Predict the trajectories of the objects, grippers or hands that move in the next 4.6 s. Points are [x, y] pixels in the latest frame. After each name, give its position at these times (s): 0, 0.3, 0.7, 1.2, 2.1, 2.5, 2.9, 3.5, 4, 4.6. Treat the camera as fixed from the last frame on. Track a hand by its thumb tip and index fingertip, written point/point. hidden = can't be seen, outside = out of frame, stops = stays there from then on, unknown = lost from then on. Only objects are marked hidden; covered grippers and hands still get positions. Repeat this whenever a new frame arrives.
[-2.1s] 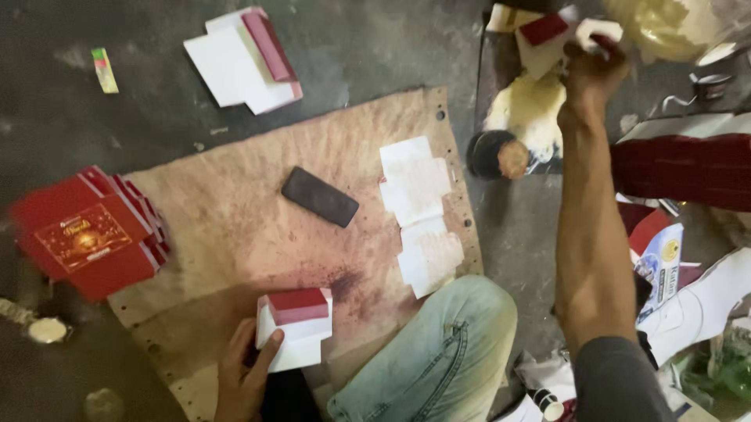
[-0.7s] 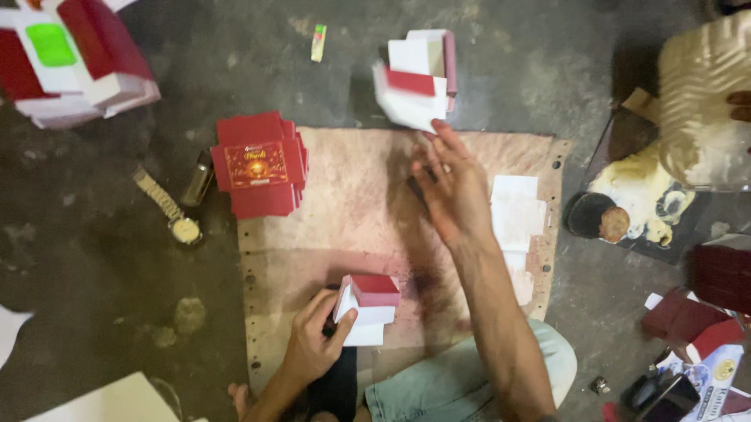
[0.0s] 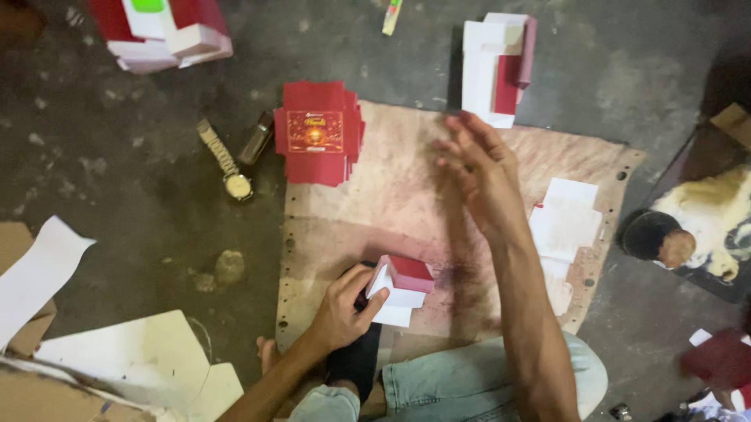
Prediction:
bunch of folded red-and-white box blanks: [399, 288] [397, 289] [392, 291] [388, 291] [386, 274] [487, 29] [497, 65] stops
single red-and-white box blank: [493, 82] [494, 82] [545, 209] outside outside stops
bunch of red-and-white printed box blanks: [315, 131] [315, 131] [315, 131] [315, 131] [315, 131] [315, 131] [310, 136] [396, 266] [406, 268] [389, 273]
left hand: [385, 291]/[382, 276] [383, 292]/[380, 276] [381, 299]/[378, 284] [388, 309]/[379, 297] [388, 277]/[384, 256] [320, 140]/[302, 113] [288, 148]/[268, 134] [399, 325]/[399, 313] [395, 281]/[400, 258] [382, 296]/[377, 266]
right hand: [463, 137]/[461, 112] [467, 123]/[492, 88] [591, 245]/[597, 231] outside [428, 291]/[432, 254] [511, 22]/[526, 0] [459, 151]/[487, 129] [427, 310]/[426, 295] [449, 301]/[453, 281] [417, 307]/[439, 269]

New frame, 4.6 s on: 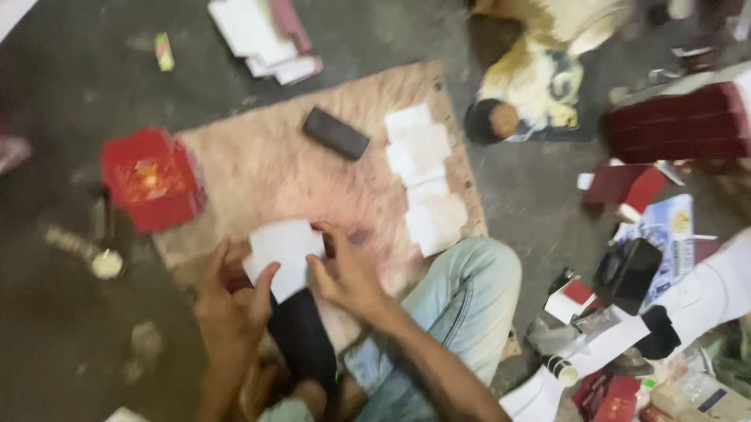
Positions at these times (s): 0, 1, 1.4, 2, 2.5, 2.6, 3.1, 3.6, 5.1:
bunch of red-and-white printed box blanks: [283, 257] [299, 252] [285, 246] [289, 250] [295, 249] [293, 248] [295, 249] [294, 250] [310, 239]
left hand: [270, 276]/[249, 251] [290, 292]/[286, 260] [283, 281]/[271, 257] [288, 260]/[284, 245] [311, 293]/[315, 242] [313, 291]/[316, 240] [314, 290]/[317, 242] [317, 287]/[319, 238] [331, 276]/[322, 215]
right hand: [312, 270]/[316, 227] [325, 245]/[330, 235] [315, 253]/[311, 239] [282, 267]/[277, 234] [318, 246]/[310, 219] [321, 246]/[312, 219] [386, 134]/[375, 132] [336, 203]/[332, 190] [334, 253]/[339, 205]

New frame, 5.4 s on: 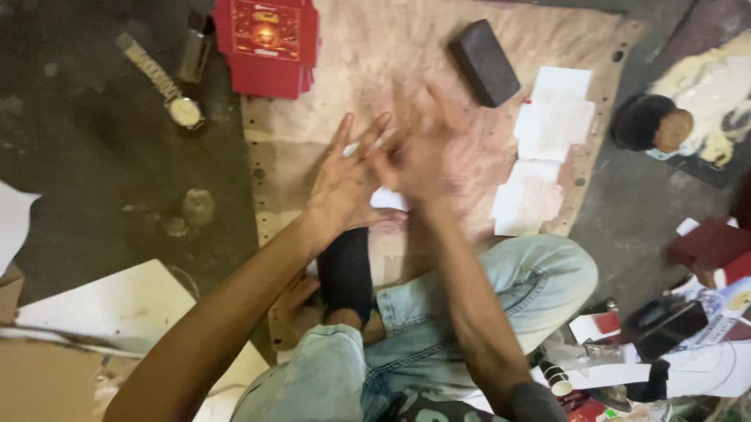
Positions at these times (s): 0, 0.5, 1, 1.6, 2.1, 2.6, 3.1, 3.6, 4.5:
dark rectangular block: [485, 63] [409, 163] [425, 162] [424, 124] [477, 65] stops
bunch of red-and-white printed box blanks: [381, 176] [376, 172] [374, 179] [378, 183] [367, 211] [406, 195] [365, 210] [397, 185] [360, 178]
left hand: [400, 220]/[415, 139] [386, 219]/[371, 156] [375, 227]/[353, 156] [368, 204]/[357, 164] [362, 196]/[360, 185] [374, 202]/[373, 174] [336, 239]/[363, 209] [367, 222]/[384, 188] [358, 191]/[360, 177]
right hand: [372, 129]/[395, 73] [408, 157]/[435, 131] [408, 164]/[435, 133] [418, 151]/[421, 115] [379, 212]/[377, 181] [438, 204]/[471, 164] [392, 255]/[379, 177] [429, 193]/[433, 189] [366, 204]/[371, 173]

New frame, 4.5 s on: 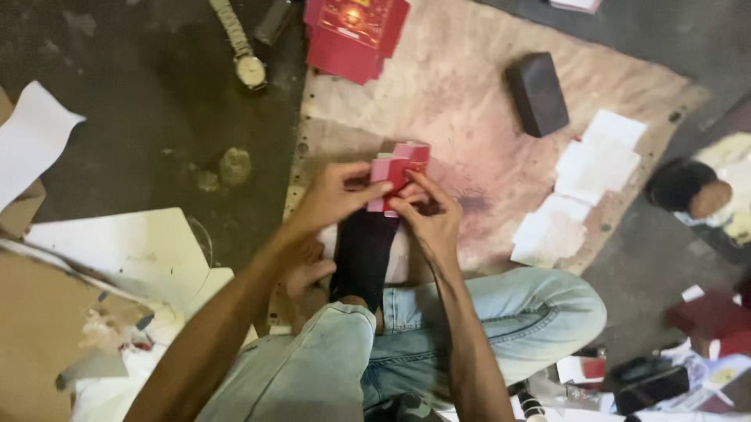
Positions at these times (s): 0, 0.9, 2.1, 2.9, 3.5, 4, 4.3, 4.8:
dark rectangular block: [537, 94] [537, 94] [537, 94] [537, 94] [534, 84] [489, 178] [463, 171] [487, 129]
bunch of red-and-white printed box blanks: [397, 177] [423, 173] [423, 179] [421, 172] stops
left hand: [395, 188]/[397, 176] [442, 184]/[427, 150] [449, 183]/[432, 145] [416, 241]/[449, 188] [426, 243]/[445, 187] [420, 236]/[427, 191] [413, 235]/[417, 196] [430, 220]/[418, 165]
right hand: [395, 203]/[407, 174] [599, 171]/[638, 144] [506, 159]/[491, 169] [566, 190]/[591, 185] [509, 91]/[556, 65] [472, 176]/[505, 160] [449, 168]/[486, 146] [467, 161]/[487, 131]

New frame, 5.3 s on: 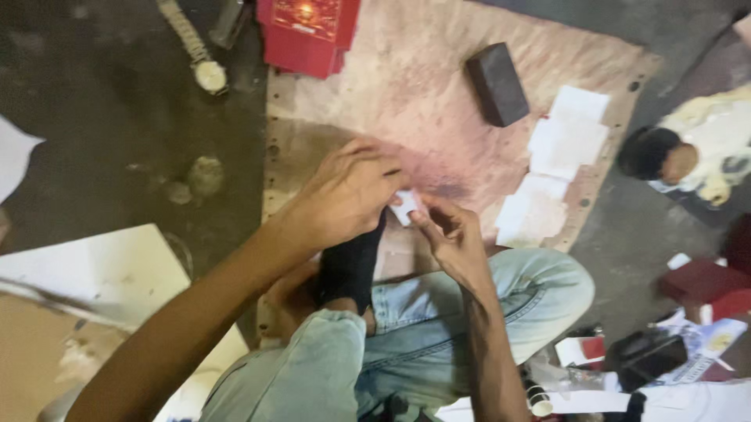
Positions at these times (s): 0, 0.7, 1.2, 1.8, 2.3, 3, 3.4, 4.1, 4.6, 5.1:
bunch of red-and-white printed box blanks: [404, 204] [377, 208] [388, 203] [401, 167] [379, 176] [402, 171] [404, 169] [401, 172] [398, 170] [395, 170]
left hand: [393, 201]/[416, 167] [342, 221]/[376, 198] [351, 228]/[377, 197] [392, 188]/[389, 163] [370, 181]/[380, 168] [419, 177]/[401, 161] [422, 170]/[403, 158] [419, 173]/[404, 152] [388, 227]/[419, 184] [394, 233]/[416, 179]
right hand: [420, 206]/[422, 188] [396, 241]/[409, 159] [426, 210]/[426, 205] [408, 193]/[413, 184] [382, 196]/[388, 166] [439, 197]/[435, 183] [547, 168]/[549, 150] [491, 137]/[473, 138] [431, 197]/[446, 180] [514, 157]/[492, 159]

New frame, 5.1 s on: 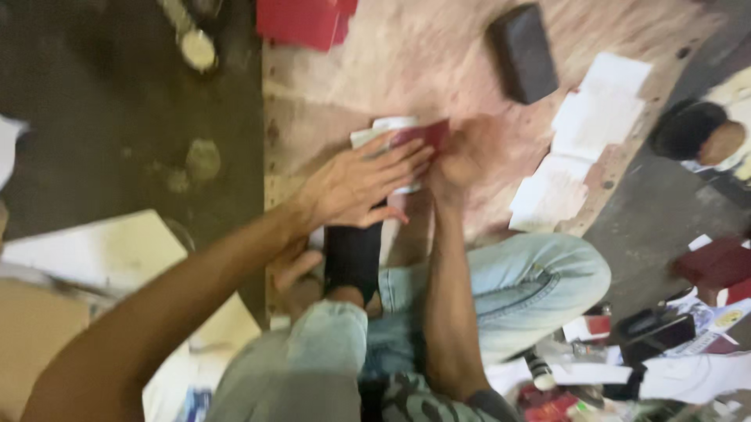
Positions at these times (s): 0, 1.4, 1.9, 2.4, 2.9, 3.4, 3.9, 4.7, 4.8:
dark rectangular block: [523, 54] [476, 148] [523, 93] stops
bunch of red-and-white printed box blanks: [401, 150] [402, 151] [401, 152] outside outside outside outside outside hidden
bunch of red-and-white printed box blanks: [302, 16] [302, 16] [302, 16] [302, 16] outside [378, 196] [375, 197] [415, 160] [405, 160]
left hand: [400, 217]/[425, 160] [386, 212]/[391, 168] [429, 187]/[389, 126] [334, 48]/outside outside [337, 209]/[353, 194] [333, 196]/[358, 176] [378, 186]/[398, 150] [388, 195]/[391, 159]
right hand: [536, 142]/[510, 142] [435, 154]/[471, 128] [492, 143]/[507, 121] outside [447, 137]/[464, 116] [411, 188]/[431, 146] [407, 215]/[404, 138] [436, 159]/[450, 155] [435, 165]/[446, 155]

